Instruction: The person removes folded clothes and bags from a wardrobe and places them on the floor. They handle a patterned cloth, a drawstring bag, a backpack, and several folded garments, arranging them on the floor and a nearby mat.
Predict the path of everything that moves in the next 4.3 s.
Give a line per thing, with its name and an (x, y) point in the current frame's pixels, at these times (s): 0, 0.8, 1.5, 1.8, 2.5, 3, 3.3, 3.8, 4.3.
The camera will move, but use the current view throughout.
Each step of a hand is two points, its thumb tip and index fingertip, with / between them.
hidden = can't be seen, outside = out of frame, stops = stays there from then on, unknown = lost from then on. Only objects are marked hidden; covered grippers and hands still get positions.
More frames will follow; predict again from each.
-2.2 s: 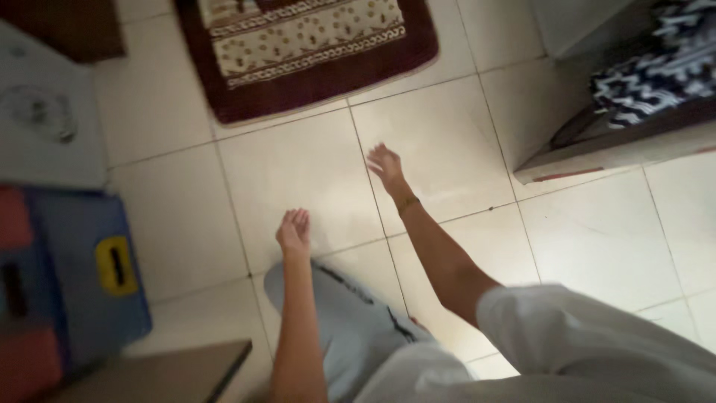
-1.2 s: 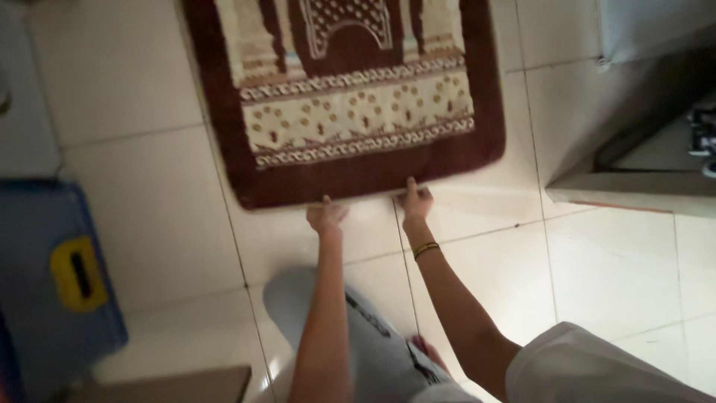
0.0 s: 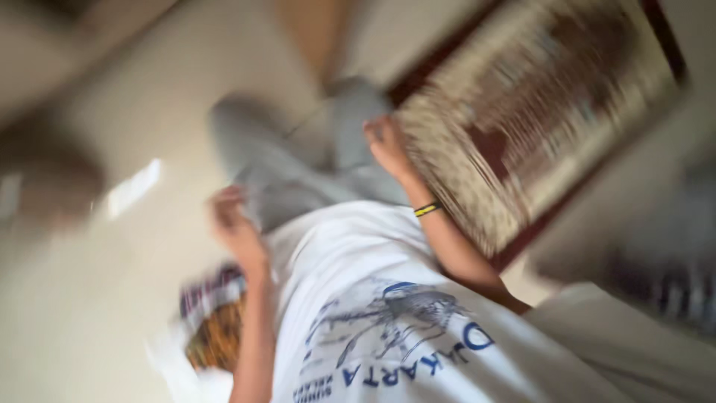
clothes stack with batik shirt on top: (213, 330) (170, 367) (112, 399) (66, 369) (314, 209) (537, 245) (613, 263) (595, 264) (592, 267)
left hand: (240, 205)/(250, 205) (218, 393)/(227, 368) outside outside (275, 263)/(302, 248) (456, 221)/(467, 235) (597, 204)/(585, 200) (571, 200)/(571, 182) (404, 62)/(399, 60)
right hand: (370, 128)/(371, 128) (138, 320)/(172, 288) (164, 296)/(160, 267) (140, 251)/(136, 229) (437, 179)/(438, 145) (643, 320)/(634, 300) (637, 342)/(627, 325) (603, 321)/(606, 328) (507, 72)/(559, 58)

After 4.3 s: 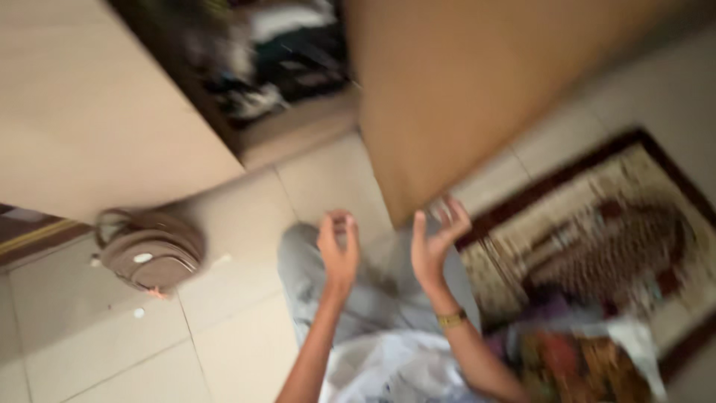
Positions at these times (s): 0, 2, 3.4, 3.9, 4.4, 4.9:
clothes stack with white shirt on top: hidden outside (446, 374) (476, 296) (501, 282) (501, 282)
left hand: (350, 220)/(347, 218) outside (447, 368)/(443, 336) (452, 312)/(459, 279) (441, 274)/(444, 270) (409, 18)/outside
right hand: (425, 219)/(458, 207) outside (481, 400)/(461, 373) (479, 355)/(486, 366) (458, 297)/(457, 295) (412, 148)/(404, 141)

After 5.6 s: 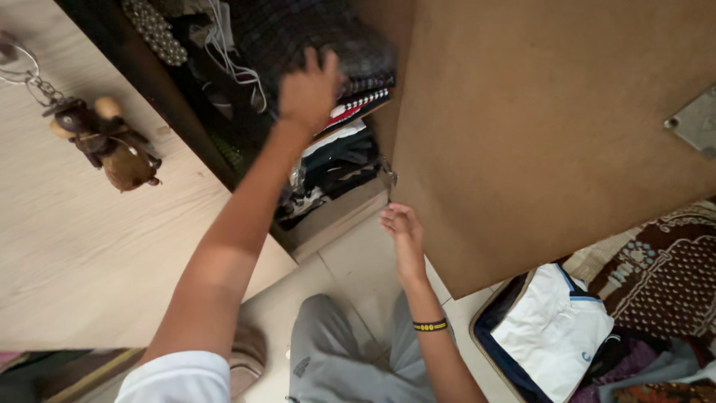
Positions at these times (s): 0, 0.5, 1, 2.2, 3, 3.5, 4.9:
clothes stack with gray plaid cloth on top: (319, 50) (315, 61) (313, 69) (304, 28) (367, 52) (413, 254) outside
right hand: (400, 212)/(390, 208) (397, 216)/(390, 212) (398, 223)/(389, 220) (359, 75)/(336, 71) (335, 81)/(330, 58) (417, 271)/(402, 253) outside

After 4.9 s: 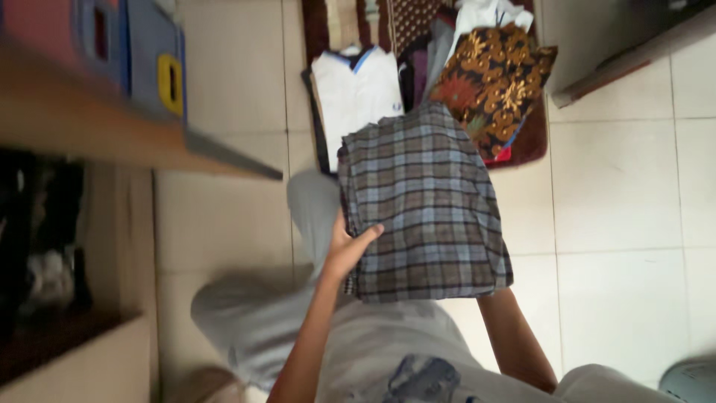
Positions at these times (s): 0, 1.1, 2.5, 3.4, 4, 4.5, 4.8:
clothes stack with gray plaid cloth on top: (423, 207) outside stops
clothes stack with red shirt on top: hidden hidden outside outside outside (273, 107) (392, 138)
left hand: (381, 224)/(362, 195) (324, 97)/(322, 83) outside outside outside (228, 160)/(185, 159) (362, 154)/(332, 141)
right hand: (470, 179)/(444, 168) (365, 91)/(367, 82) outside outside outside (325, 129)/(293, 144) (425, 167)/(393, 167)

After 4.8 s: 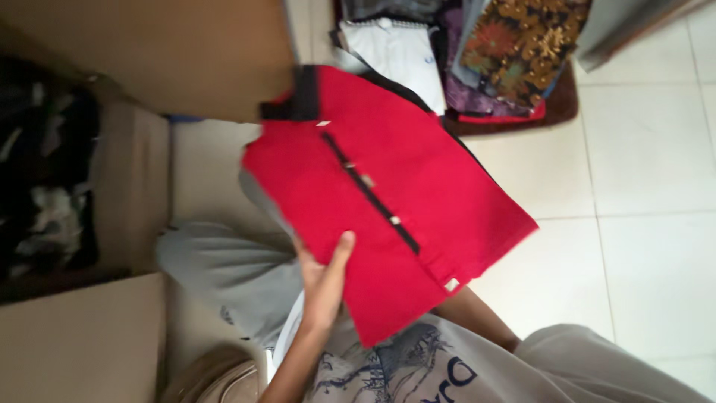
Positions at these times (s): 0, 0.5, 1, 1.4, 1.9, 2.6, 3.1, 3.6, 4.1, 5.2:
clothes stack with red shirt on top: (383, 199) (446, 110) (434, 73) stops
left hand: (347, 232)/(316, 211) (420, 134)/(401, 111) (362, 152)/(358, 145) (117, 245)/(120, 233) outside outside unknown
right hand: (420, 222)/(387, 219) (488, 133)/(458, 120) (438, 172)/(419, 169) (212, 162)/(194, 171) outside outside outside outside unknown

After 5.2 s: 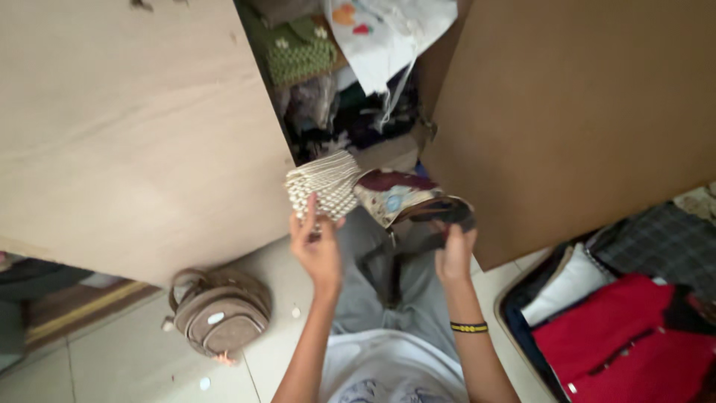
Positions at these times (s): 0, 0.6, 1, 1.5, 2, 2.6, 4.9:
white pearl beaded purse: (323, 188) (214, 326) (228, 343) (247, 343) stops
patterned bag with dark strap: (412, 201) (253, 307) (258, 314) (287, 301) stops
white printed drawstring bag: (386, 31) hidden hidden hidden (419, 6) (419, 43) (440, 130)
left hand: (327, 214)/(314, 190) (219, 339)/(216, 318) (222, 344)/(210, 337) (240, 294)/(233, 289) (374, 153)/(367, 147) (408, 118)/(408, 113) (388, 76)/(374, 77)
right hand: (447, 216)/(447, 200) (247, 283)/(240, 275) (282, 307)/(283, 272) (285, 305)/(286, 278) (447, 32)/(457, 34) (440, 107)/(471, 65) unknown

